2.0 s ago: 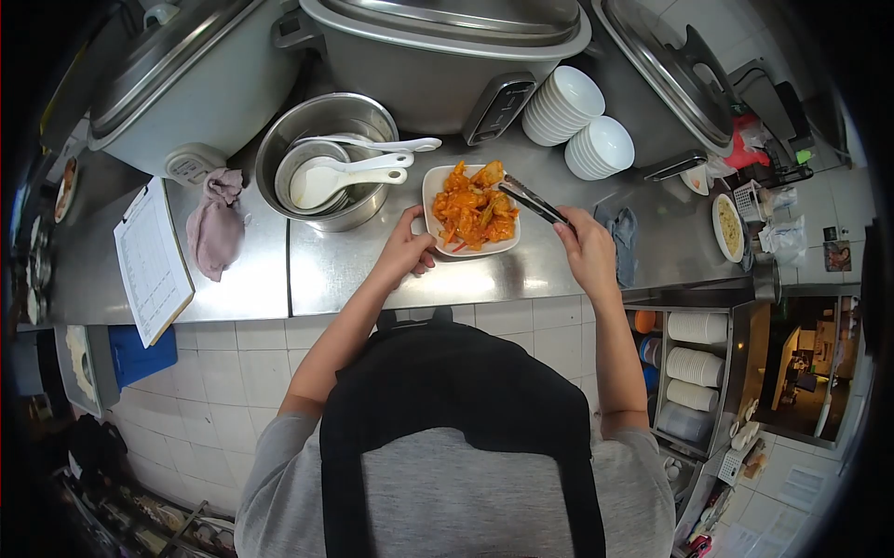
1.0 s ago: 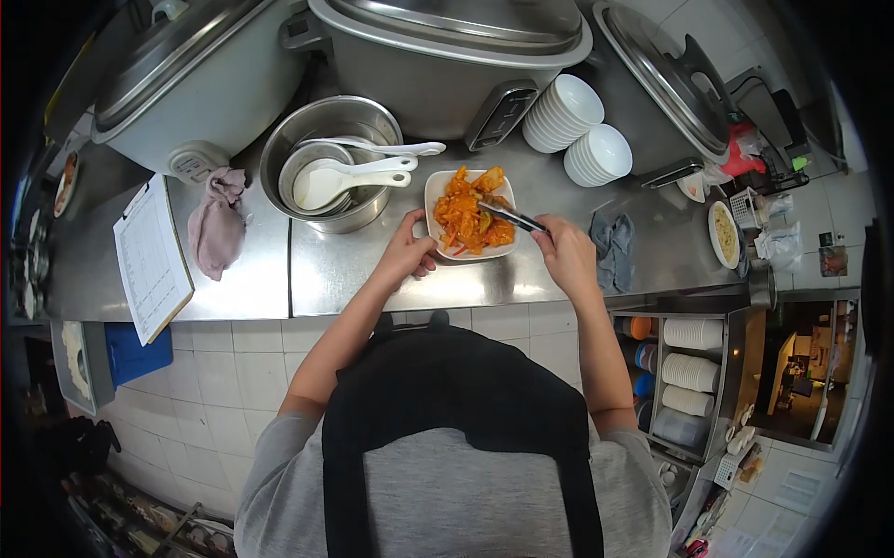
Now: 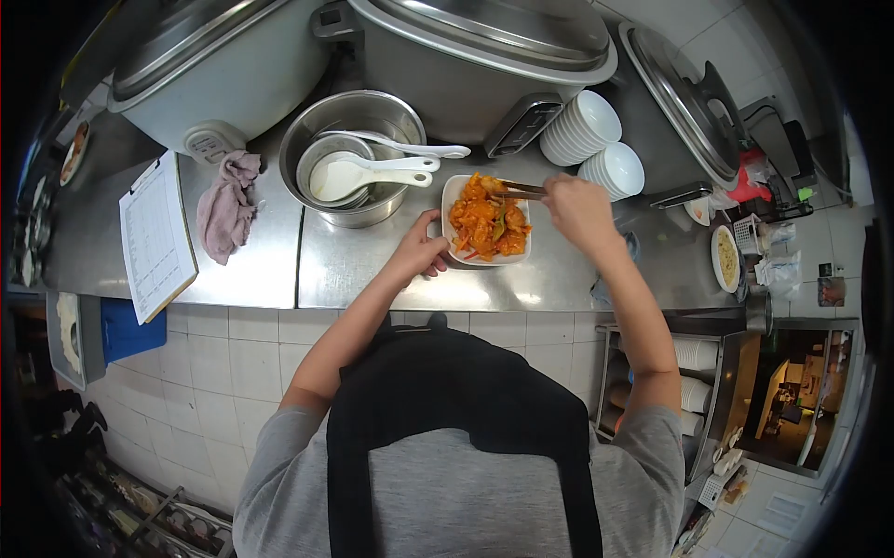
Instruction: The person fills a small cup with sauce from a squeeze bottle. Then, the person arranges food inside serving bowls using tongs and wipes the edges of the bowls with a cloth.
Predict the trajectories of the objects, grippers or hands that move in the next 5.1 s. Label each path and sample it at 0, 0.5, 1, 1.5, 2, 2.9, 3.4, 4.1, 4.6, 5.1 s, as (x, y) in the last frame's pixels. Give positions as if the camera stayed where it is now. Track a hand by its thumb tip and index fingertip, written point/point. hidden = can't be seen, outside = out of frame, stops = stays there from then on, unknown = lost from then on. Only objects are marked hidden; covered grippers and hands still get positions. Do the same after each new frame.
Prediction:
metal tongs with black grips: (524, 191) (545, 191) (515, 259) (523, 231) (531, 199) (497, 236) (524, 188) (524, 209) (504, 235) (518, 211)
left hand: (446, 241)/(439, 212) (447, 240)/(440, 210) (445, 240)/(439, 211) (443, 240)/(433, 210) (436, 242)/(424, 215) (432, 245)/(427, 221) (426, 247)/(424, 225) unknown
right hand: (549, 194)/(556, 192) (574, 196)/(577, 190) (551, 264)/(554, 258) (508, 248)/(509, 243) (564, 197)/(565, 192) (527, 238)/(531, 232) (549, 194)/(551, 185) (551, 214)/(555, 209) (538, 232)/(537, 224) (551, 213)/(555, 207)

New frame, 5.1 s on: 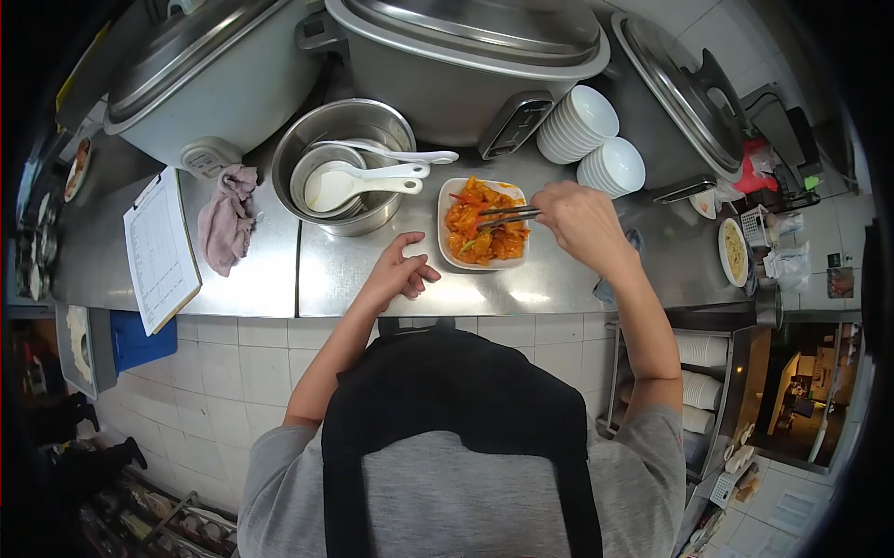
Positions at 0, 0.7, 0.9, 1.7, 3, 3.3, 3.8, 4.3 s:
metal tongs with black grips: (510, 215) (523, 205) (554, 210) (548, 231) hidden (346, 126) (338, 121) (318, 97)
right hand: (544, 216)/(548, 209) (558, 204)/(562, 201) (586, 211)/(590, 206) (580, 229)/(581, 226) (383, 110)/(378, 106) (356, 103)/(345, 104) (359, 81)/(343, 80) (342, 67)/(332, 62)

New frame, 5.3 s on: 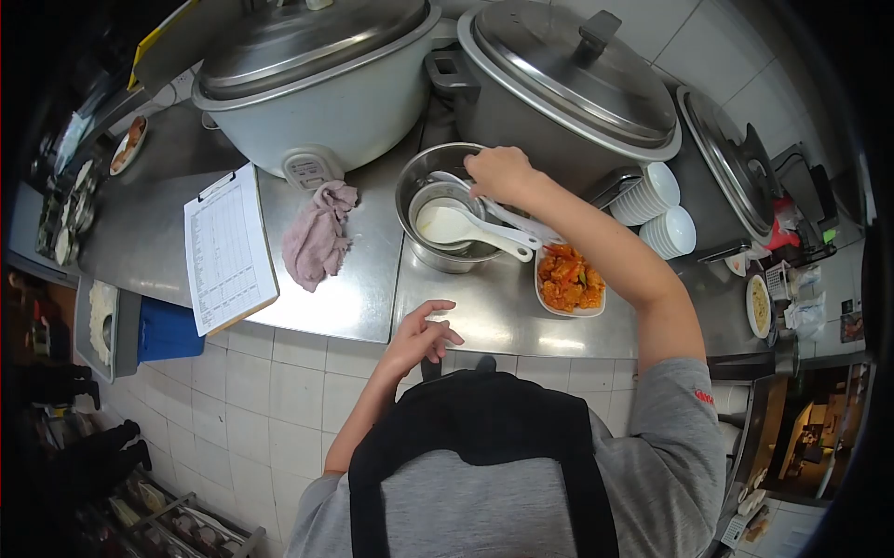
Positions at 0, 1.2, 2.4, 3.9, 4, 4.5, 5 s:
white square bowl of orange sauced food: (570, 278) (570, 278) (570, 278) (596, 270) (598, 272) (583, 279) (587, 281)
blue-gray cloth: (670, 325) (670, 325) (690, 346) (637, 327) (638, 327) (659, 323) (640, 293)
left hand: (443, 321)/(452, 303) (495, 326)/(501, 309) (692, 330)/(688, 324) (571, 248)/(561, 247) (570, 246)/(561, 244) (551, 259)/(543, 259) (563, 250)/(554, 237)
right hand: (472, 180)/(482, 162) (504, 151)/(517, 132) (701, 329)/(705, 317) (679, 279)/(640, 272) (681, 279)/(641, 272) (688, 311)/(681, 295) (651, 306)/(654, 293)

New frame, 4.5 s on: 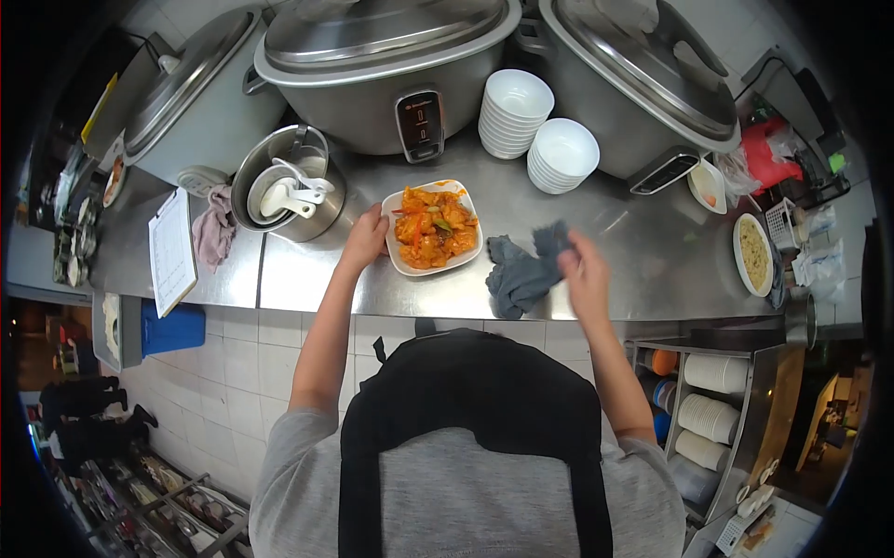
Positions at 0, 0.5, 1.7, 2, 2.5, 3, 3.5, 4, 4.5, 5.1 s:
white square bowl of orange sauced food: (432, 227) (436, 229) (435, 236) (435, 236) (437, 234) (440, 235) (446, 237) (475, 239) (537, 248) (579, 249)
blue-gray cloth: (525, 271) (525, 237) (551, 270) (528, 262) (516, 253) (509, 268) (515, 268) (533, 242) (599, 288) (636, 248)
left hand: (384, 212)/(383, 214) (397, 200)/(398, 188) (543, 217)/(547, 201) (400, 187)/(401, 170) (400, 206)/(415, 186) (400, 207)/(413, 189) (401, 217)/(411, 198) (429, 219)/(438, 200) (489, 235)/(492, 215) (541, 234)/(542, 213)
right hand: (558, 250)/(562, 230) (541, 252)/(537, 235) (603, 275)/(607, 270) (547, 212)/(549, 200) (490, 200)/(474, 203) (501, 229)/(489, 221) (527, 264)/(541, 248) (535, 227)/(532, 218) (604, 274)/(609, 267) (639, 261)/(646, 245)

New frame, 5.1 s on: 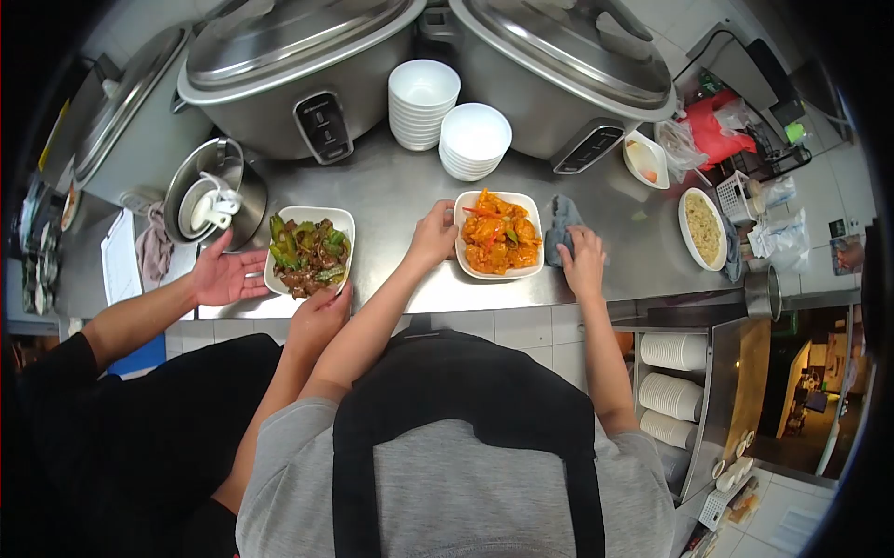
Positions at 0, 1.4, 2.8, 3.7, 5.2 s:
white square bowl of orange sauced food: (499, 234) (546, 229) stops
blue-gray cloth: (563, 229) (645, 227) (659, 243) (609, 240) (610, 232)
left hand: (455, 222)/(456, 201) (650, 212)/(646, 199) (541, 169)/(533, 155) (500, 188)/(503, 183) (500, 195)/(504, 187)
right hand: (567, 242)/(573, 226) (666, 194)/(666, 196) (676, 209)/(682, 208) (584, 202)/(568, 200) (612, 216)/(611, 207)

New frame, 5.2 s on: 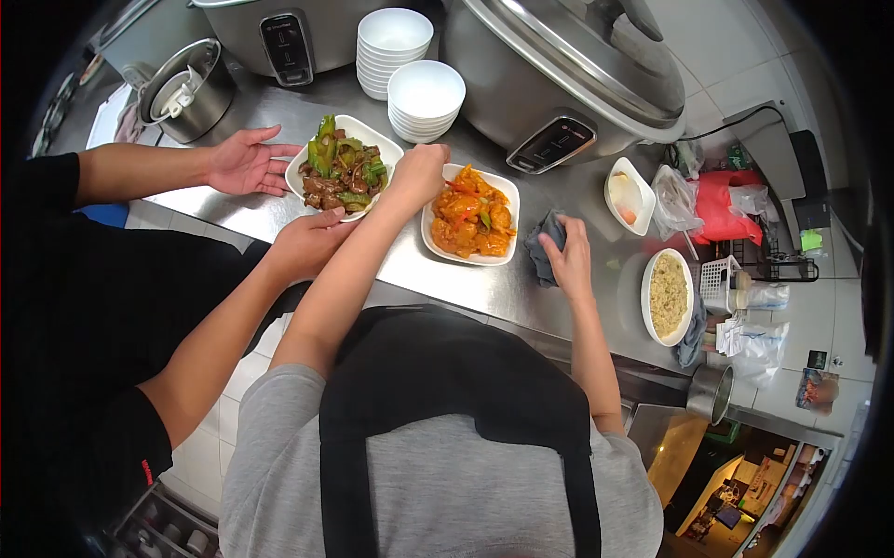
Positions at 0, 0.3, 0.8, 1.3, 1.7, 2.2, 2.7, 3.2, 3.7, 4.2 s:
white square bowl of orange sauced food: (471, 215) (472, 214) (471, 215) (472, 215) (472, 214) (486, 213) (498, 203) stops
blue-gray cloth: (546, 248) (537, 253) (541, 253) (538, 256) (536, 257) (551, 240) (556, 284) (580, 285) (555, 291) (556, 293)
left hand: (431, 164)/(442, 157) (432, 167)/(440, 160) (432, 171)/(440, 159) (432, 171)/(441, 160) (433, 170)/(444, 159) (435, 196)/(432, 164) (531, 274)/(537, 227) (551, 285)/(557, 270) (542, 281)/(538, 261) (579, 277)/(596, 241)
right hand: (554, 232)/(558, 221) (538, 229)/(529, 216) (531, 232)/(522, 223) (532, 243)/(521, 236) (529, 238)/(521, 229) (542, 246)/(554, 239) (579, 266)/(573, 268) (612, 286)/(622, 275) (583, 295)/(581, 291) (610, 270)/(610, 274)

